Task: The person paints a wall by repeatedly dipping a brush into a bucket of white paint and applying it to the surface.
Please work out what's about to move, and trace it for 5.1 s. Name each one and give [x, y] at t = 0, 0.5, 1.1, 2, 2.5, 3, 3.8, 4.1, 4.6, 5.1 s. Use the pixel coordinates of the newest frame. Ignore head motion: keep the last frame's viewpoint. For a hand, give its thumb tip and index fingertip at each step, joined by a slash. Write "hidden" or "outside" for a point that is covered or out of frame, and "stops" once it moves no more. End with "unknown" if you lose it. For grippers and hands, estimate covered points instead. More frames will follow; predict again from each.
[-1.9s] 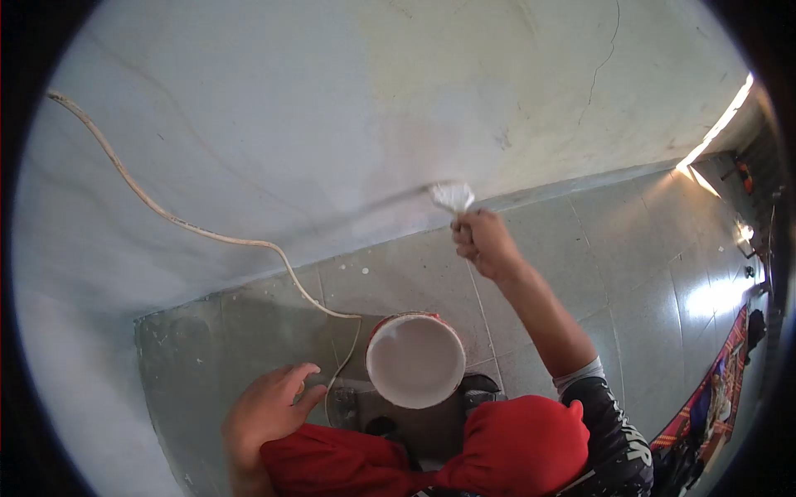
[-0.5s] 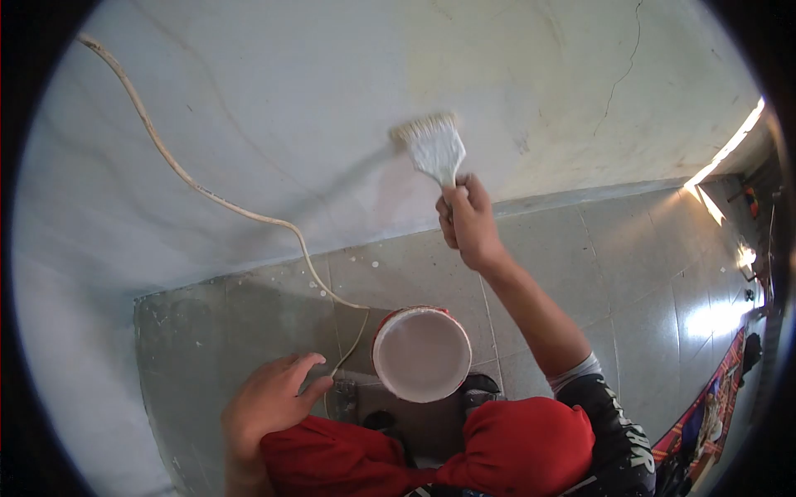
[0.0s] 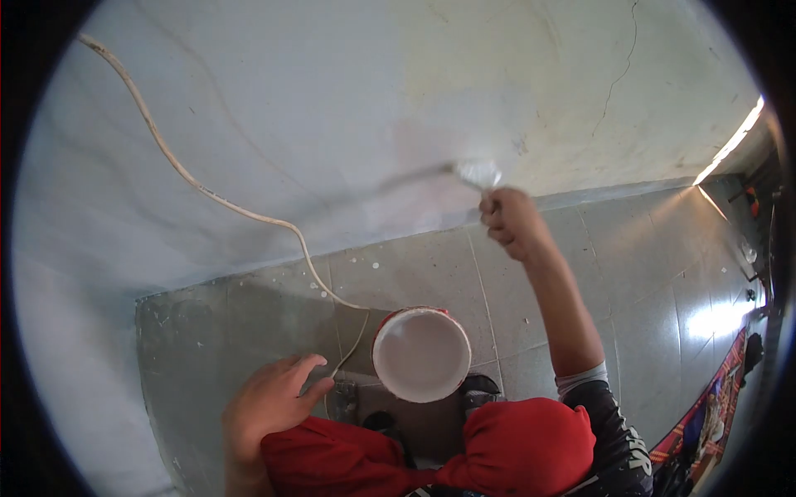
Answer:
white paint brush: [480, 176] [470, 188] [518, 133] [413, 305] [404, 357] [409, 358] [408, 357] [407, 361] [428, 350] [469, 313]
left hand: [328, 381]/[319, 362] [331, 374]/[323, 356] [334, 372]/[326, 354] [328, 392]/[319, 368] [318, 405]/[312, 379] [315, 412]/[308, 384] [320, 410]/[312, 380] [323, 412]/[315, 382] [323, 401]/[318, 371] [329, 386]/[324, 363]
right hand: [490, 198]/[488, 204] [479, 210]/[478, 213] [540, 160]/[539, 170] [447, 295]/[464, 292] [431, 355]/[415, 346] [433, 356]/[418, 344] [431, 357]/[436, 356] [433, 361]/[444, 359] [465, 337]/[477, 350] [494, 320]/[487, 331]

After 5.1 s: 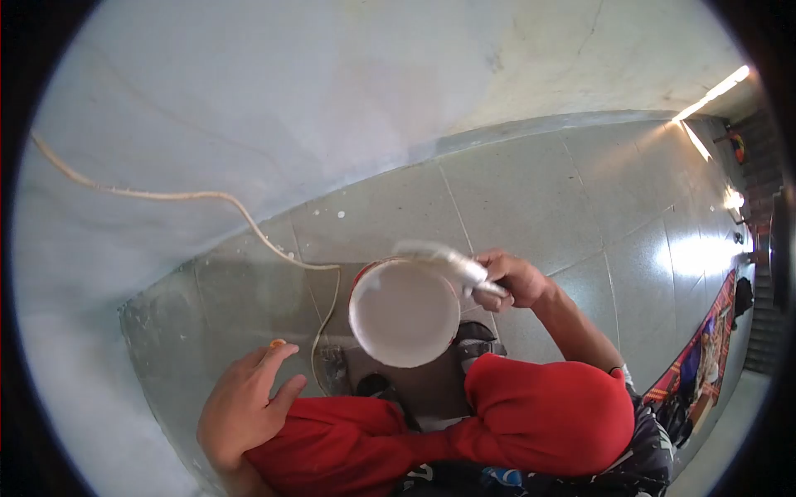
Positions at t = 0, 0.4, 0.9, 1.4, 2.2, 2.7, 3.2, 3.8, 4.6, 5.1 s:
white paint brush: [453, 263] [481, 156] [485, 129] [472, 150] [468, 161] [463, 170] [457, 170] [466, 154] [457, 166] [459, 170]
left hand: [301, 378]/[290, 350] [298, 364]/[291, 342] [301, 355]/[296, 333] [298, 357]/[292, 338] [267, 364]/[262, 350] [266, 389]/[258, 383] [263, 410]/[256, 404] [260, 416]/[252, 411] [219, 453]/[215, 444] [231, 458]/[232, 445]
right hand: [484, 269]/[476, 282] [493, 177]/[493, 186] [495, 155]/[493, 164] [479, 166]/[481, 175] [475, 177]/[476, 186] [472, 186]/[473, 194] [466, 185]/[467, 194] [469, 173]/[469, 182] [461, 181]/[465, 189] [464, 187]/[466, 195]

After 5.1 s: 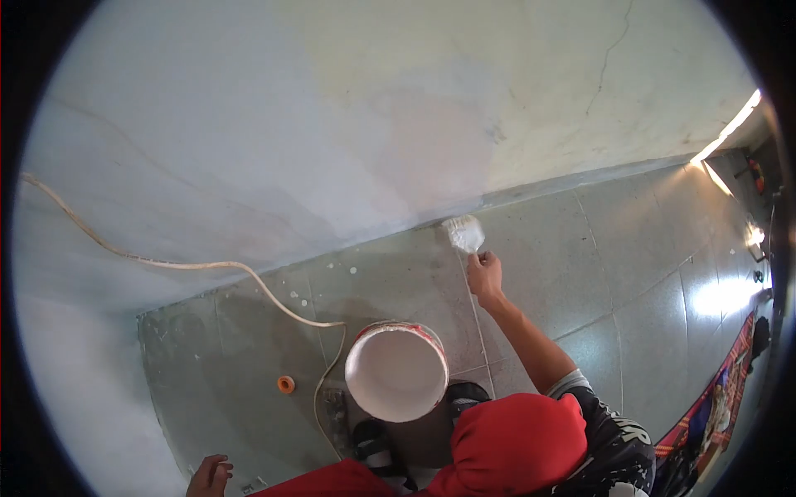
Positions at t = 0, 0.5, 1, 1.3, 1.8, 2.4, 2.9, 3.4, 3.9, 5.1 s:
white paint brush: [466, 235] [485, 212] [484, 174] [456, 236] [464, 173] [439, 180] [503, 233] [494, 217] [502, 231] [498, 218]
left hand: [223, 470]/[226, 460] [238, 440]/[240, 429] [277, 420]/[277, 398] [292, 430]/[289, 404] [285, 421]/[282, 397] [283, 417]/[282, 394] [269, 409]/[271, 390] [273, 407]/[274, 390] [268, 405]/[271, 388] [265, 406]/[267, 390]
right hand: [471, 252]/[473, 259] [492, 233]/[494, 243] [494, 208]/[492, 218] [462, 250]/[467, 257] [477, 209]/[476, 221] [457, 213]/[457, 226] [513, 247]/[515, 253] [497, 226]/[500, 235] [520, 254]/[525, 241] [509, 236]/[509, 225]

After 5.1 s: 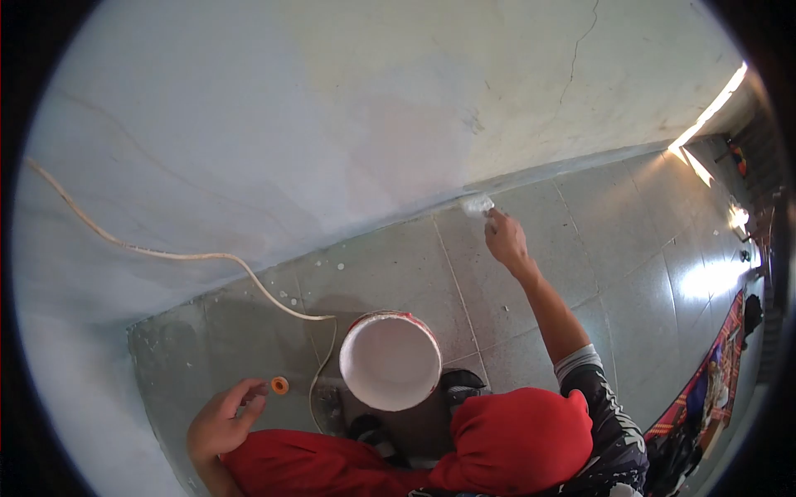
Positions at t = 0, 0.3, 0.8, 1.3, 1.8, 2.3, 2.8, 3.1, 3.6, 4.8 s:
white paint brush: [480, 206] [504, 152] [475, 213] [487, 157] [506, 114] [474, 189] [522, 59] [477, 220] [384, 352] [382, 360]
right hand: [492, 224]/[491, 213] [519, 189]/[518, 171] [488, 232]/[487, 218] [497, 191]/[497, 175] [524, 151]/[523, 138] [490, 209]/[492, 194] [539, 111]/[540, 94] [491, 226]/[491, 213] [418, 357]/[407, 334] [400, 366]/[396, 360]

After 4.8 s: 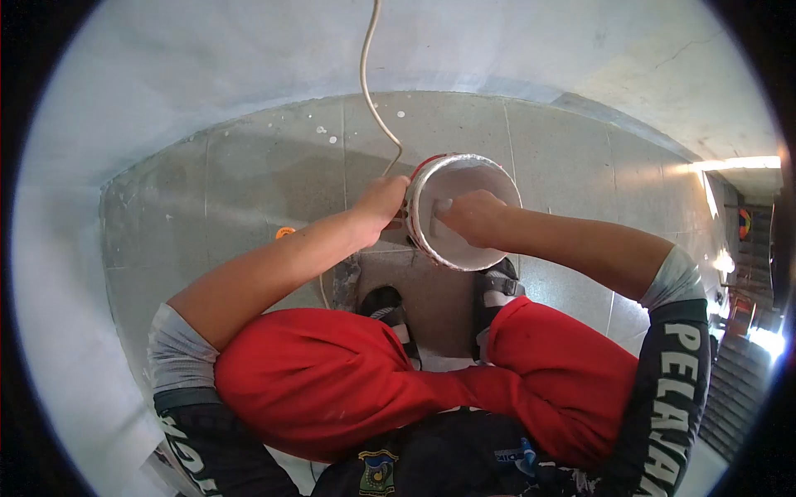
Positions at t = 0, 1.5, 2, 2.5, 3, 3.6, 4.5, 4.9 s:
white paint brush: [442, 214] [484, 214] [517, 205] [606, 138] [583, 119] [615, 91] [583, 108] [569, 122]
white and red paint bucket: [463, 212] [463, 211] [472, 212] [482, 214] stops
left hand: [408, 179]/[418, 190] [410, 175]/[417, 192] [416, 160]/[435, 189] [427, 160]/[433, 188] [420, 181]/[416, 209] [399, 216]/[400, 240] [390, 221]/[397, 245] [387, 224]/[393, 247]
right hand: [462, 224]/[456, 218] [529, 194]/[534, 207] [551, 196]/[555, 220] [627, 157]/[621, 173] [588, 138]/[581, 148] [617, 116]/[609, 125] [588, 127]/[581, 138] [576, 135]/[570, 147]

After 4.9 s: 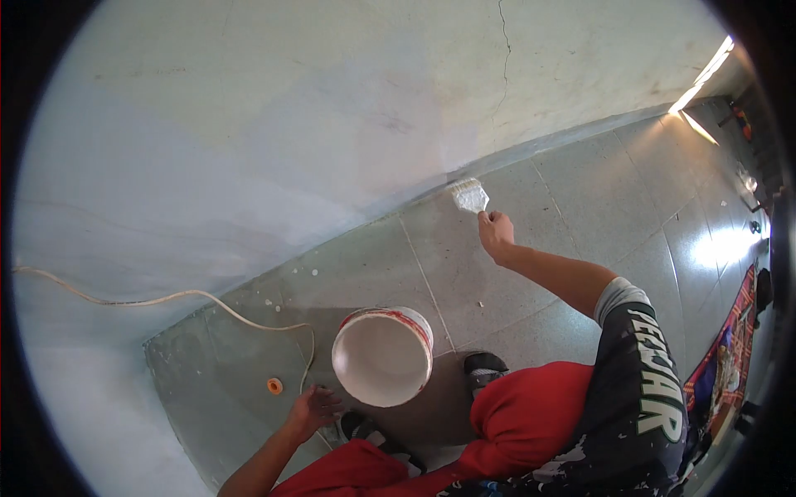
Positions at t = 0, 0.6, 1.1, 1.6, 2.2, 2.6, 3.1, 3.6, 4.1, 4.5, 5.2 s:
white paint brush: [471, 198] [468, 198] [471, 188] [470, 196] [471, 197] [473, 188] [475, 180] [478, 176] [475, 161] [501, 9] [482, 61]
left hand: [313, 382]/[333, 391] [314, 382]/[333, 391] [316, 380]/[335, 390] [315, 377]/[333, 387] [315, 378]/[334, 388] [315, 377]/[334, 387] [315, 378]/[334, 388] [315, 379]/[334, 388] [307, 354]/[328, 360] [321, 338]/[342, 346] [320, 335]/[341, 345]
right hand: [482, 211]/[485, 224] [477, 210]/[482, 220] [477, 199]/[482, 211] [481, 207]/[484, 222] [481, 209]/[485, 220] [481, 204]/[483, 216] [489, 198]/[489, 211] [493, 194]/[493, 209] [487, 172]/[488, 191] [527, 66]/[524, 93] [507, 87]/[509, 114]

